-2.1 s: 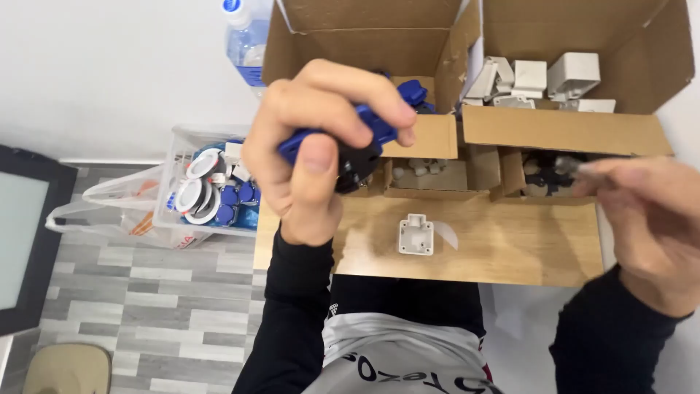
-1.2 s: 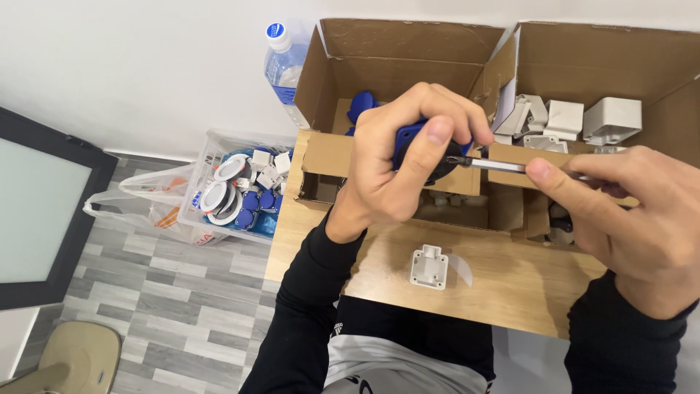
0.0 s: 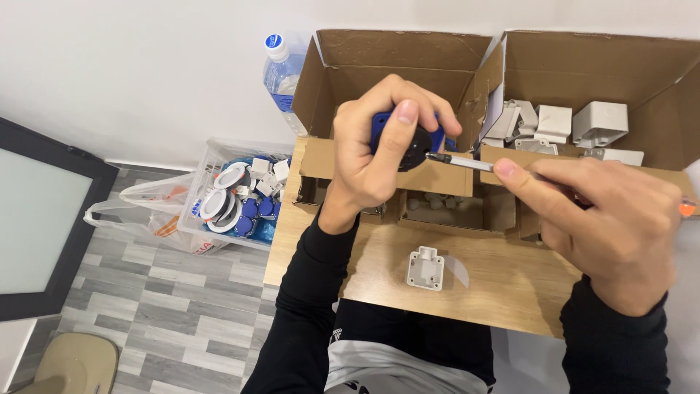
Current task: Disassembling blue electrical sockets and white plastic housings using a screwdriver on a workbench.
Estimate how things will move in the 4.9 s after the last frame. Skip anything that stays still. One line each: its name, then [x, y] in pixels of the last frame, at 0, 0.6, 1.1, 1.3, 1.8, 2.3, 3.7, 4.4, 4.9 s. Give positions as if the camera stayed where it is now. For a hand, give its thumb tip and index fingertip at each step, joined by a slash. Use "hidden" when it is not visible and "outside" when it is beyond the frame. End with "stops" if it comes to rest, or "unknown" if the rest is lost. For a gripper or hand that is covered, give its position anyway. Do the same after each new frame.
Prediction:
blue socket with black back: [409, 139] [412, 138] [381, 143] [386, 137] [376, 127] [386, 129] [382, 97] [366, 124] [496, 136]
orange-handled screwdriver: [558, 184] [544, 181] [531, 194] [493, 187] [508, 177] [511, 179] [573, 167] [569, 171] [561, 196]
left hand: [412, 105]/[430, 129] [419, 101]/[433, 133] [382, 117]/[409, 128] [394, 108]/[417, 131] [380, 94]/[407, 116] [396, 94]/[416, 122] [417, 115]/[390, 63] [327, 139]/[369, 77] [481, 126]/[505, 103]
right hand: [533, 158]/[502, 170] [519, 152]/[481, 170] [543, 178]/[466, 173] [486, 183]/[455, 175] [507, 153]/[462, 161] [500, 156]/[453, 169] [528, 150]/[524, 144] [531, 158]/[527, 146] [483, 195]/[540, 118]

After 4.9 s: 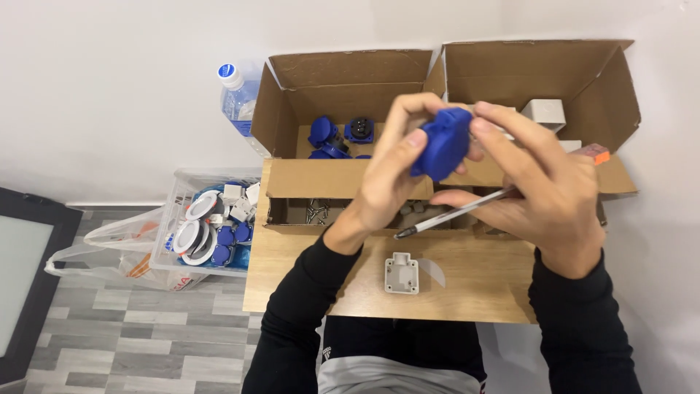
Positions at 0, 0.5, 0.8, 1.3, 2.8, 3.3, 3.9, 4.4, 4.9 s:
blue socket with black back: [442, 143] [453, 167] [451, 182] [444, 186] [441, 180] [449, 183] [447, 175] stops
orange-handled screwdriver: [506, 193] [502, 202] [507, 212] [598, 219] [519, 214] [503, 221] stops
left hand: [425, 136]/[446, 113] [442, 147]/[468, 123] [438, 146]/[466, 138] [436, 146]/[482, 151] [433, 139]/[478, 140] [448, 164]/[480, 129] [451, 168]/[474, 115] [454, 173]/[475, 113] [456, 176]/[473, 112]
right hand: [439, 199]/[478, 124] [450, 161]/[466, 136] [438, 192]/[467, 150] [528, 195]/[479, 163] [452, 216]/[468, 151] [431, 202]/[465, 151] [433, 195]/[463, 152] stops

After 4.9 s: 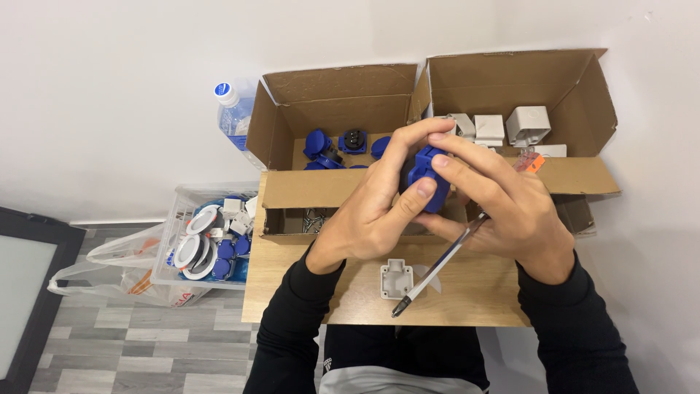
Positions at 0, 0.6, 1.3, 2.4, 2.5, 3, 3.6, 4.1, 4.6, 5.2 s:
blue socket with black back: [427, 181] [426, 181] [433, 180] [436, 183] [436, 183] [441, 195] [442, 196] [442, 192] [444, 192] [439, 196]
orange-handled screwdriver: [479, 221] [479, 222] [489, 225] [486, 225] [486, 225] [480, 228] [482, 229] [484, 230] stops
left hand: [429, 181]/[446, 122] [432, 183]/[448, 124] [462, 202]/[464, 130] [457, 194]/[461, 134] [456, 194]/[461, 134] [464, 202]/[456, 138] [468, 205]/[456, 139] [460, 212]/[453, 136] [460, 215]/[449, 135] [446, 204]/[429, 167]
right hand: [413, 202]/[441, 161] [415, 203]/[442, 161] [433, 204]/[459, 167] [432, 197]/[453, 166] [432, 200]/[453, 167] [463, 187]/[448, 173] [465, 195]/[450, 176] [459, 204]/[458, 172] [458, 200]/[460, 169] [430, 213]/[447, 165]

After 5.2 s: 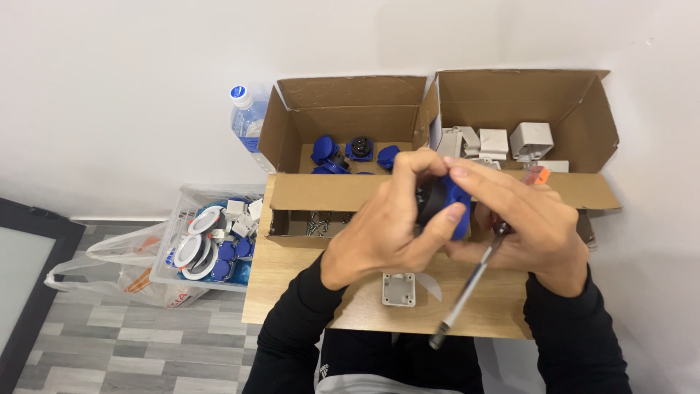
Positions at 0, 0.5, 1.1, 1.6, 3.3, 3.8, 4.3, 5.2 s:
blue socket with black back: [445, 205] [432, 220] [444, 200] [430, 167] [371, 162] stops
orange-handled screwdriver: [495, 240] [522, 261] [490, 234] [505, 214] hidden hidden [642, 342] [577, 191]
white plastic housing: [398, 288] [398, 288] [398, 288] [398, 288] [398, 288] [398, 288] [411, 285] [464, 198]
left hand: [456, 209]/[440, 174] [427, 198]/[416, 212] [435, 189]/[438, 177] [445, 188]/[434, 141] [343, 122]/[342, 112] [451, 250]/[456, 225] [390, 297]/[417, 283] [448, 223]/[460, 166]
right hand: [438, 219]/[458, 172] [472, 249]/[451, 208] [428, 219]/[460, 162] [466, 202]/[474, 137] unknown

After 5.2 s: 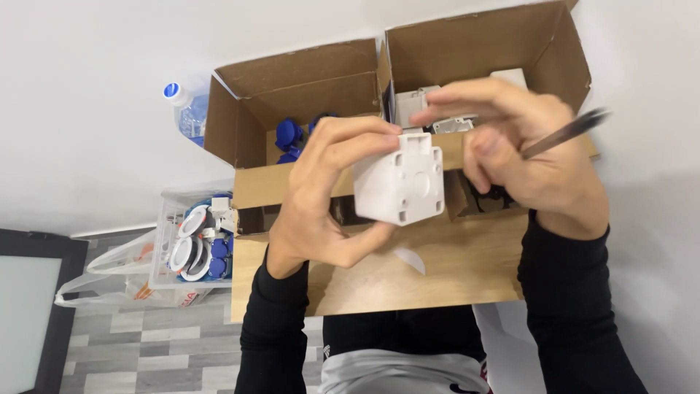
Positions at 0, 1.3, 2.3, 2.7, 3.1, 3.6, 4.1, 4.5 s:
orange-handled screwdriver: [527, 152] [499, 183] [479, 191] [465, 191] [473, 181] [473, 185] [465, 187] [463, 198]
white plastic housing: [399, 180] [387, 143] [407, 135] [389, 143] [389, 139] [380, 136] [387, 144] [380, 150]
left hand: [394, 206]/[391, 143] [389, 192]/[355, 98] [393, 180]/[374, 109] [386, 181]/[356, 91] [384, 177]/[358, 107] [388, 185]/[356, 86] [389, 166]/[367, 120] [370, 196]/[363, 88]
right hand: [475, 135]/[435, 97] [418, 183]/[436, 92] [406, 174]/[450, 100] [396, 173]/[429, 120] [414, 179]/[432, 101] [409, 160]/[428, 111] [395, 201]/[447, 83] [393, 187]/[420, 121]

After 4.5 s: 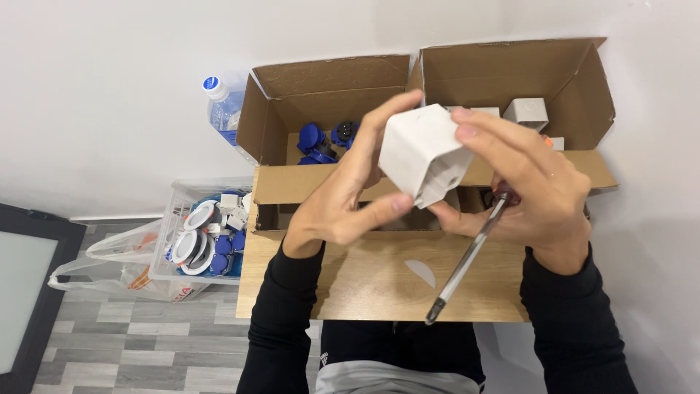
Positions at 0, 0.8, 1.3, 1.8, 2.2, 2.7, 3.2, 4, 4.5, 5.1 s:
orange-handled screwdriver: [499, 208] [492, 210] [497, 203] [501, 203] [496, 205] [511, 197] [524, 198] [527, 194] [528, 202] [536, 188]
white plastic housing: [427, 154] [432, 151] [436, 158] [429, 158] [434, 154] [439, 141] [456, 140] [465, 153] [457, 153] [462, 145]
left hand: [413, 196]/[414, 96] [426, 212]/[418, 102] [419, 189]/[451, 167] [429, 204]/[419, 114] [431, 197]/[435, 133] [431, 182]/[423, 116] [413, 177]/[433, 157] [425, 169]/[446, 153] [424, 190]/[432, 111] [423, 169]/[447, 146]
right hand: [428, 192]/[464, 131] [434, 191]/[457, 151] [436, 199]/[464, 110] [443, 205]/[466, 118] [433, 190]/[468, 108] [456, 166]/[476, 115] [451, 185]/[495, 100] [492, 201]/[495, 90] [457, 204]/[504, 121] [505, 189]/[508, 81]

